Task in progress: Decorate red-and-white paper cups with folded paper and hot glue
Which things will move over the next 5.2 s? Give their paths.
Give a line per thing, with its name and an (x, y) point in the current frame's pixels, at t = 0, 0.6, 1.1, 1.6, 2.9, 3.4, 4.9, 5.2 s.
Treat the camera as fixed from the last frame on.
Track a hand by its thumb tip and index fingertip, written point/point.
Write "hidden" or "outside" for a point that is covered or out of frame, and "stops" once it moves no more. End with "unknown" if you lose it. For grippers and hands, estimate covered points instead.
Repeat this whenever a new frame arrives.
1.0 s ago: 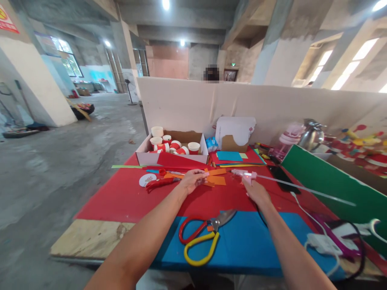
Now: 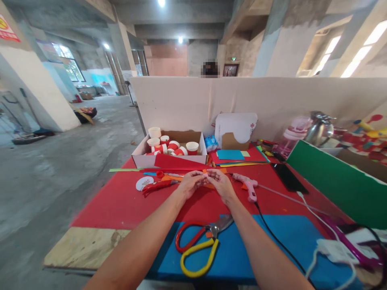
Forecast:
scissors with red and yellow handles: (204, 239) (204, 239) (204, 239) (204, 239) (204, 239) (204, 239) (183, 215) (187, 191)
folded orange paper strip: (205, 172) (206, 172) (206, 172) (207, 174) (208, 173) (207, 173) (229, 167) (217, 167)
left hand: (208, 175)/(204, 175) (209, 176)/(204, 175) (209, 175)/(206, 175) (207, 175)/(210, 175) (208, 174)/(209, 175) (209, 175)/(206, 177) (173, 225)/(187, 202) (183, 197)/(189, 184)
right hand: (205, 177)/(207, 171) (207, 177)/(210, 174) (207, 177)/(209, 175) (207, 178)/(210, 176) (210, 174)/(212, 173) (209, 176)/(210, 174) (231, 163)/(232, 162) (222, 167)/(221, 165)

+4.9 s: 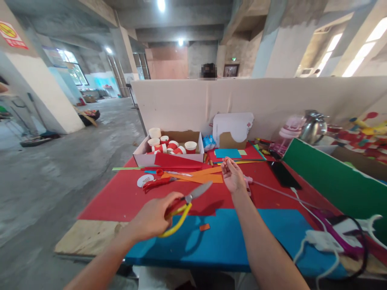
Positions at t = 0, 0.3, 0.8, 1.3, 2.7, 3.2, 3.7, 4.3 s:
scissors with red and yellow handles: (180, 208) (185, 186) (191, 186) (191, 186) (187, 183) (189, 186) (192, 186) (193, 185)
folded orange paper strip: (224, 164) (213, 163) stops
left hand: (171, 216)/(184, 197) (181, 192)/(186, 180) (185, 190)/(190, 180) (187, 189)/(191, 181) (184, 190)/(189, 180) (185, 193)/(190, 181) (188, 191)/(192, 180) (190, 191)/(192, 183)
right hand: (226, 160)/(227, 159) (217, 163)/(217, 162) (215, 165)/(215, 163) (214, 166)/(214, 164) (214, 165)/(215, 164) stops

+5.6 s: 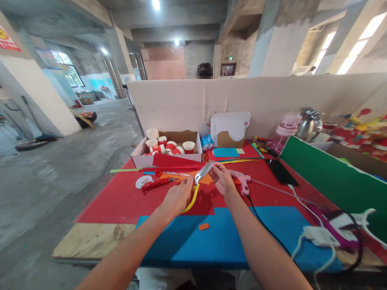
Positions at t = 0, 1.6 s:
scissors with red and yellow handles: (193, 184) (131, 215)
left hand: (187, 192)/(192, 185) (127, 214)/(135, 205)
right hand: (212, 165)/(215, 164) (222, 162)/(214, 164)

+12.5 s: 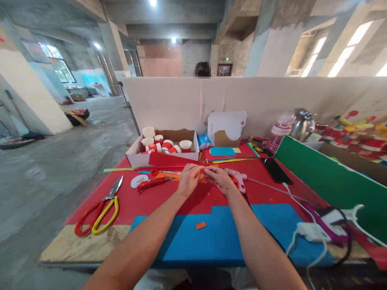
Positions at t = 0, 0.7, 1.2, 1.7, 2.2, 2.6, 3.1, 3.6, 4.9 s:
left hand: (198, 171)/(204, 167) (201, 170)/(201, 170) (202, 173)/(204, 170) (203, 174)/(203, 166) (201, 172)/(203, 169) (202, 173)/(204, 168) (201, 172)/(202, 169) (206, 178)/(207, 178) (201, 226)/(202, 226)
right hand: (205, 170)/(204, 169) (203, 175)/(203, 170) (206, 165)/(204, 170) (205, 170)/(206, 169) (208, 166)/(208, 168) (204, 170)/(205, 169) (205, 170)/(207, 169) (216, 164)/(211, 166) (221, 163)/(213, 163)

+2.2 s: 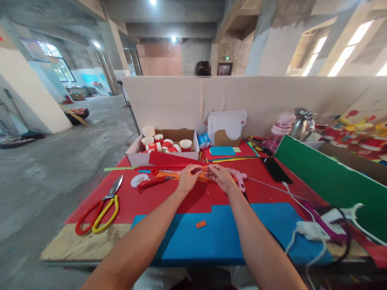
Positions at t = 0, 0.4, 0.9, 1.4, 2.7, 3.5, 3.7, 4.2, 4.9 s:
left hand: (201, 171)/(203, 168) (202, 172)/(204, 167) (201, 171)/(202, 168) (206, 177)/(207, 177) (201, 224)/(202, 224) (183, 215)/(184, 221) (199, 176)/(204, 178) (172, 247)/(189, 261) (195, 191)/(203, 199)
right hand: (208, 165)/(208, 167) (204, 169)/(205, 169) (205, 170)/(207, 168) (216, 163)/(211, 166) (221, 162)/(213, 163) stops

